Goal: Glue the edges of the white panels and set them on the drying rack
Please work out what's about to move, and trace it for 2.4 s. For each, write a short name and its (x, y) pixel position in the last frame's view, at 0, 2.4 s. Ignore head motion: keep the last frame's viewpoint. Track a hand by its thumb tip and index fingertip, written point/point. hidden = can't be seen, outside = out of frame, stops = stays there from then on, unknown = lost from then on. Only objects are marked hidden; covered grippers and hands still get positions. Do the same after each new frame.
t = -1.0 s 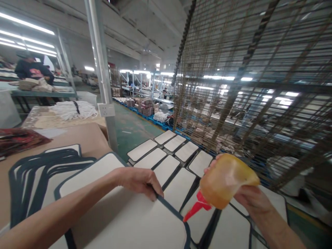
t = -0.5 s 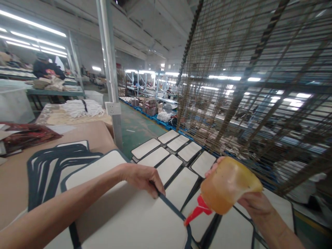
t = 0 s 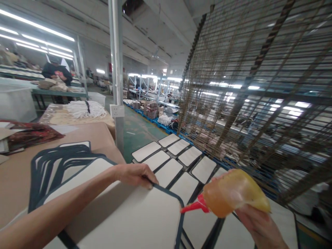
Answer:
glue squeeze bottle with red nozzle: (231, 194) (217, 192)
white panel with dark border: (119, 211) (129, 197)
left hand: (158, 190)/(159, 198) (141, 167)/(140, 171)
right hand: (238, 200)/(234, 170) (215, 198)/(228, 185)

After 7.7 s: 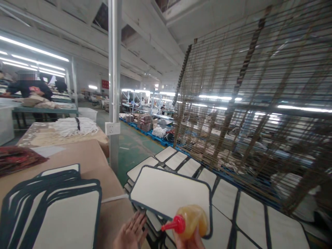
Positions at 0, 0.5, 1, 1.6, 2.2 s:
glue squeeze bottle with red nozzle: hidden hidden (242, 232) (240, 208) (243, 216)
white panel with dark border: (171, 197) (167, 211) (143, 222) (135, 231) (135, 232)
left hand: (132, 220)/(136, 214) (167, 196)/(173, 182) (150, 202)/(154, 197) (144, 208)/(151, 202) (143, 204)/(151, 198)

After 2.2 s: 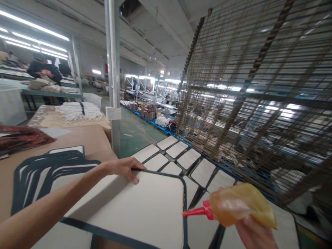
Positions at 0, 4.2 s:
glue squeeze bottle with red nozzle: (238, 205) (199, 208)
white panel with dark border: (130, 209) (142, 190)
left hand: (139, 186)/(147, 181) (142, 168)/(138, 171)
right hand: (243, 210)/(238, 190) (198, 211)/(200, 198)

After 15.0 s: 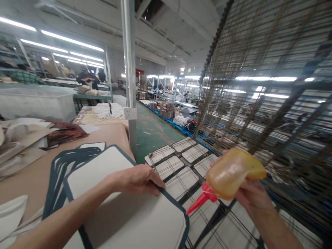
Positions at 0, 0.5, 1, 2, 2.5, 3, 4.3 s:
glue squeeze bottle with red nozzle: (232, 176) (228, 181) (231, 185) (215, 194) (216, 193) (209, 183) (187, 189)
white panel with dark border: (134, 215) (107, 230) (92, 233) (82, 231) (93, 219) (114, 216) hidden
right hand: (240, 176)/(229, 152) (233, 182)/(225, 161) (233, 188)/(235, 168) (218, 197)/(216, 178) (217, 195)/(220, 185) (209, 187)/(218, 175) (188, 191)/(192, 183)

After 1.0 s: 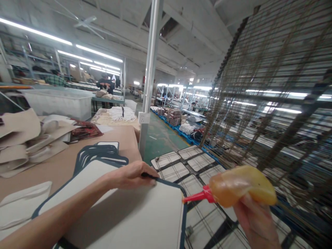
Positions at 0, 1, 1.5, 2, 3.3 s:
glue squeeze bottle with red nozzle: (239, 187) (223, 197) (225, 196) (218, 187) (197, 189)
white panel with dark border: (122, 211) (112, 209) (117, 203) (133, 205) hidden
left hand: (156, 185)/(152, 191) (148, 174)/(139, 180) (143, 165)/(140, 170) (143, 169)/(138, 174) unknown
right hand: (240, 189)/(243, 174) (226, 199)/(224, 183) (225, 198)/(228, 190) (218, 190)/(226, 181) (199, 190)/(202, 185)

